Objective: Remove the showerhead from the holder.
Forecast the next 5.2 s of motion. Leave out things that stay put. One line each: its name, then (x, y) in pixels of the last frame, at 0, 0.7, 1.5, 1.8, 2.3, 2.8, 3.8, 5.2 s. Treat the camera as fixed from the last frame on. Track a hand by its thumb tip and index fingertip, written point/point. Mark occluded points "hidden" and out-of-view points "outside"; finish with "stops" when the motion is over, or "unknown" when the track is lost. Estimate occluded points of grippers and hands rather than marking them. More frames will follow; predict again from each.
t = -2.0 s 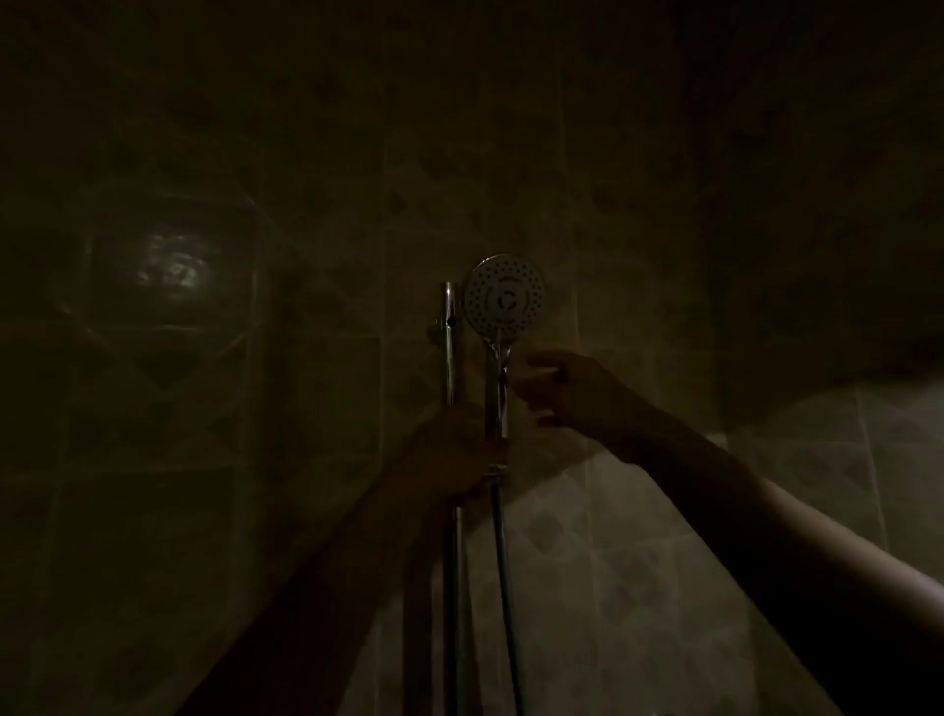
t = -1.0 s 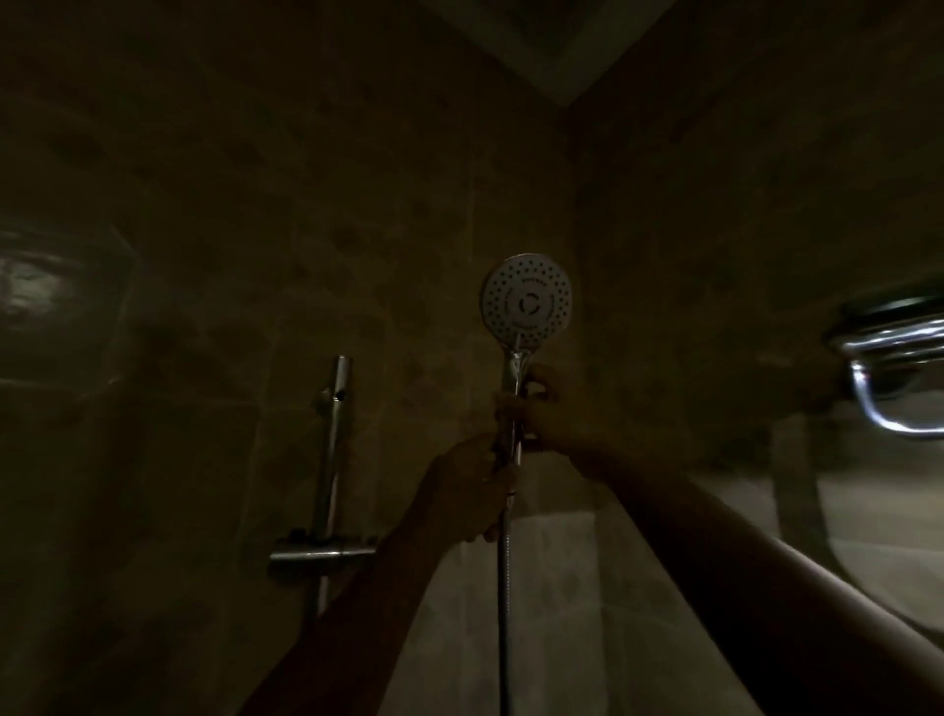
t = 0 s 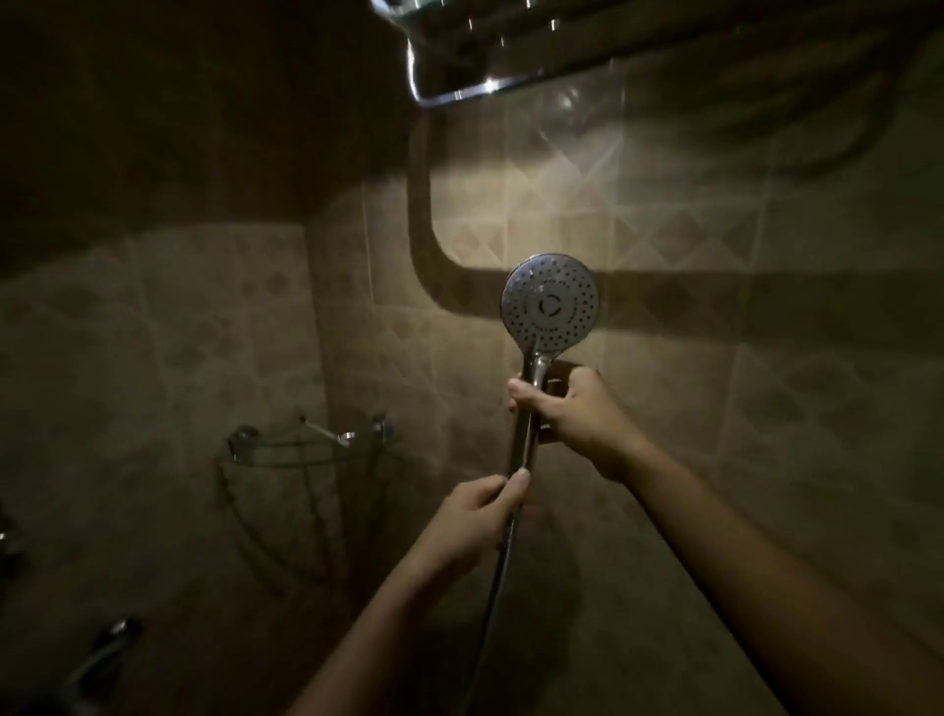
chrome handheld showerhead: (544, 340) (581, 568) (502, 559) (512, 569) (500, 551) (488, 543) (501, 513) (496, 530)
metal shower hose: (493, 605) outside outside outside outside outside outside outside
left hand: (525, 479)/(536, 513) outside outside outside outside (509, 706)/outside (509, 666)/(515, 666) (517, 684)/(514, 706)
right hand: (508, 383)/(514, 396) (547, 600)/(550, 614) (452, 618)/(496, 619) (483, 620)/(479, 628) (479, 626)/(487, 618) (476, 628)/(484, 599) (467, 589)/(477, 576) (474, 604)/(483, 593)

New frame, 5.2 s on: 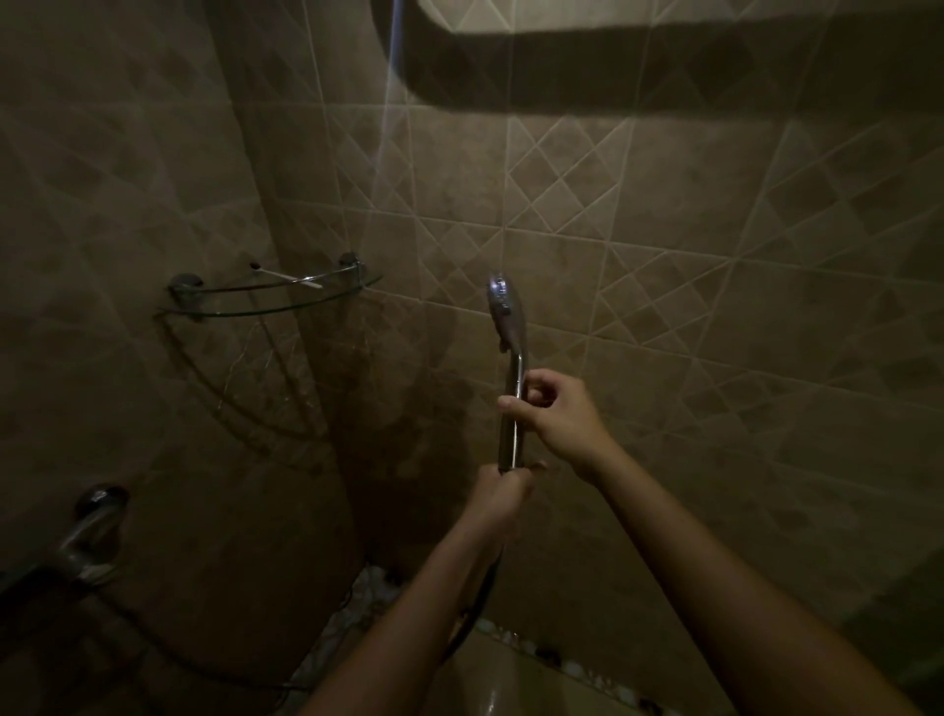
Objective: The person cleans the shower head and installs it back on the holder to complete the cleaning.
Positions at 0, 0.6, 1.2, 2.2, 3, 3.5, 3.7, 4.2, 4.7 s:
chrome handheld showerhead: (513, 337) (525, 338) (533, 339) (513, 335) (538, 342) (533, 349) (529, 349) (530, 341) (533, 339)
left hand: (539, 464)/(535, 481) (538, 473)/(536, 485) (538, 477)/(539, 491) (542, 468)/(541, 486) (539, 482)/(543, 493) (545, 483)/(546, 497) (550, 480)/(547, 498) (555, 478)/(554, 493) (549, 476)/(553, 488)

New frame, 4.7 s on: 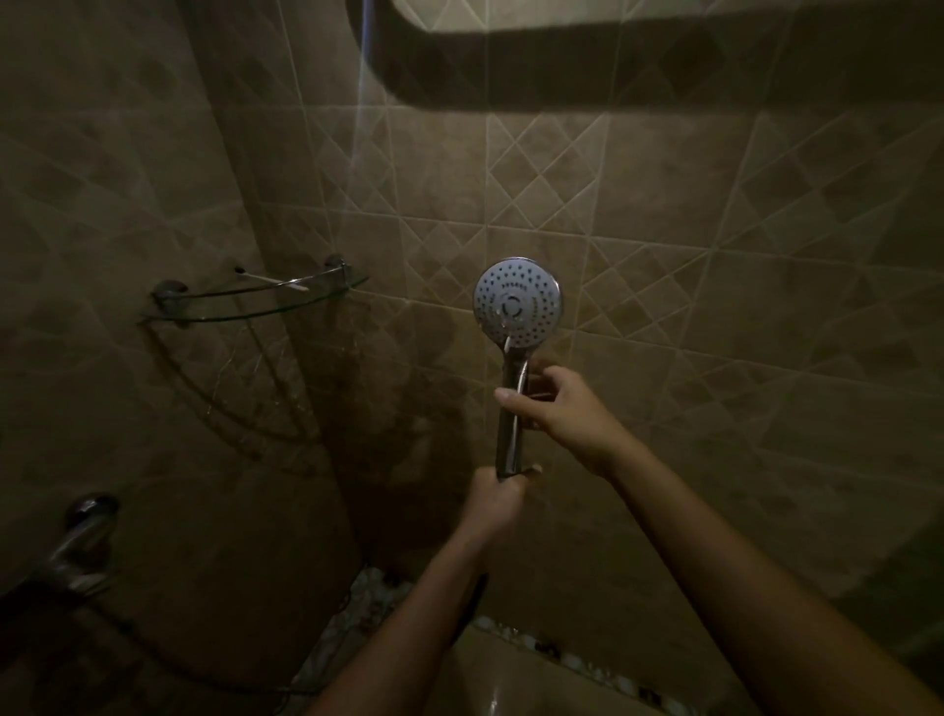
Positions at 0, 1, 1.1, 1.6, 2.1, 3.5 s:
chrome handheld showerhead: (516, 335) (523, 344) (515, 341) (520, 343) (536, 340) (498, 438)
metal shower hose: (466, 620) (466, 621) (466, 621) (467, 625) (474, 623) (316, 668)
left hand: (537, 470)/(541, 482) (533, 477)/(534, 487) (532, 480)/(536, 488) (537, 485)/(536, 495) (549, 481)/(550, 491) (479, 541)/(470, 552)
right hand: (503, 395)/(506, 384) (497, 402)/(511, 397) (504, 403)/(509, 393) (514, 401)/(512, 387) (522, 393)/(515, 378) (477, 470)/(488, 468)

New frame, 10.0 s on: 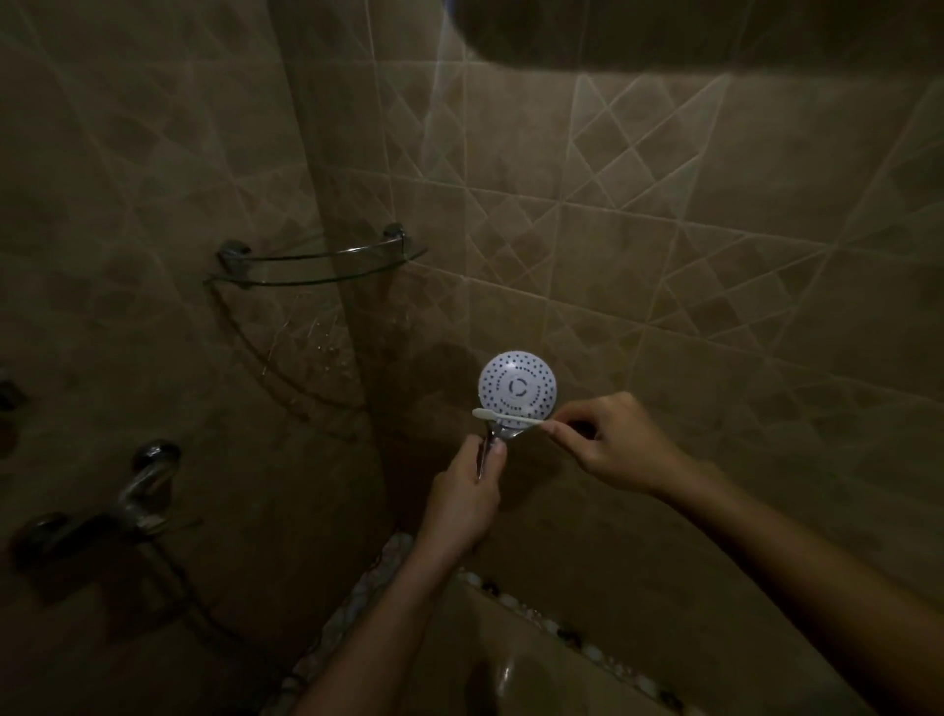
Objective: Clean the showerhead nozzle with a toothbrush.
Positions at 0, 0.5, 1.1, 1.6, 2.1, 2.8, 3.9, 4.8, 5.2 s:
chrome handheld showerhead: (509, 410) (520, 426) (535, 438) (533, 437) (537, 434) (540, 437) (527, 437) (528, 441) (530, 432)
white toothbrush: (519, 419) (530, 425) (589, 378) (578, 389) (558, 440) (564, 453) (563, 454) (590, 406) (569, 450)
left hand: (501, 439)/(501, 465) (508, 459)/(508, 466) (519, 471)/(518, 466) (520, 470)/(520, 471) (524, 469)/(528, 469) (526, 475)/(535, 475) (515, 475)/(531, 480) (517, 475)/(526, 495) (518, 470)/(528, 492)
right hand: (543, 423)/(538, 428) (560, 431)/(554, 438) (610, 393)/(604, 392) (603, 409)/(594, 408) (588, 453)/(581, 454) (593, 461)/(590, 473) (590, 466)/(587, 475) (614, 422)/(606, 432) (600, 458)/(593, 467)

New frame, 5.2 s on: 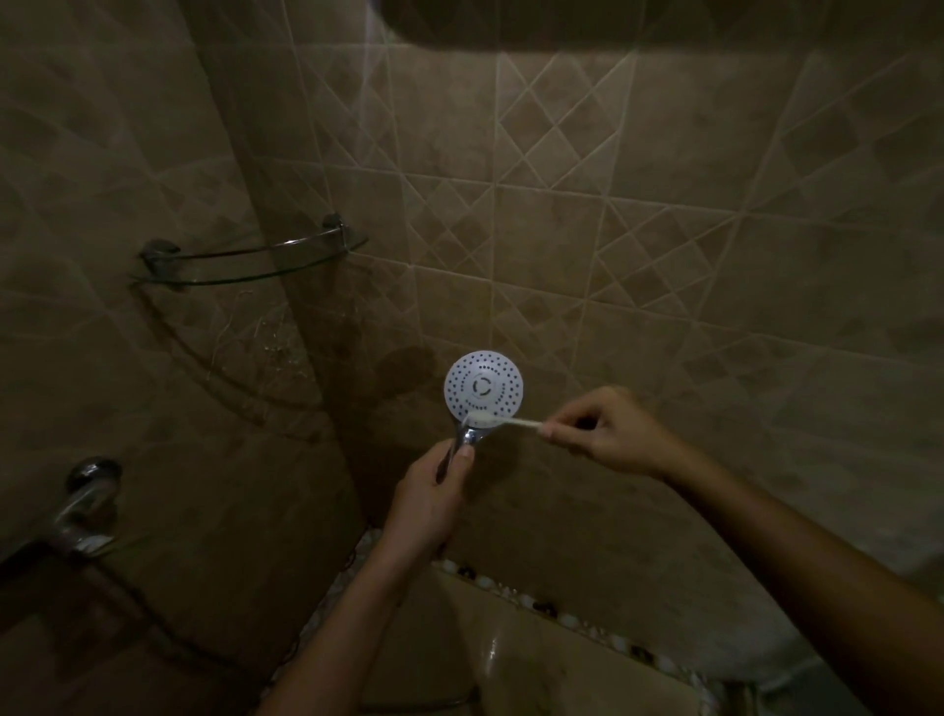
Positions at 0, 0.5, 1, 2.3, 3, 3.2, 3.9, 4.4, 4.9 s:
chrome handheld showerhead: (476, 409) (471, 415) (468, 418) (456, 426) stops
white toothbrush: (516, 422) (550, 364) (523, 430) (510, 425) (498, 439) (531, 362) (515, 375) (507, 394) (494, 413)
left hand: (468, 446)/(479, 466) (466, 450)/(471, 480) (462, 453)/(468, 485) (449, 459)/(459, 487) (445, 462)/(458, 479) (444, 462)/(455, 485) (450, 463)/(463, 473) (452, 460)/(464, 466) (444, 463)/(454, 472)
right hand: (544, 426)/(538, 436) (570, 385)/(560, 390) (552, 438)/(548, 448) (529, 428)/(524, 437) (527, 443)/(526, 453) (550, 380)/(541, 389) (539, 388)/(534, 400) (529, 402)/(527, 416) (509, 410)/(508, 428)

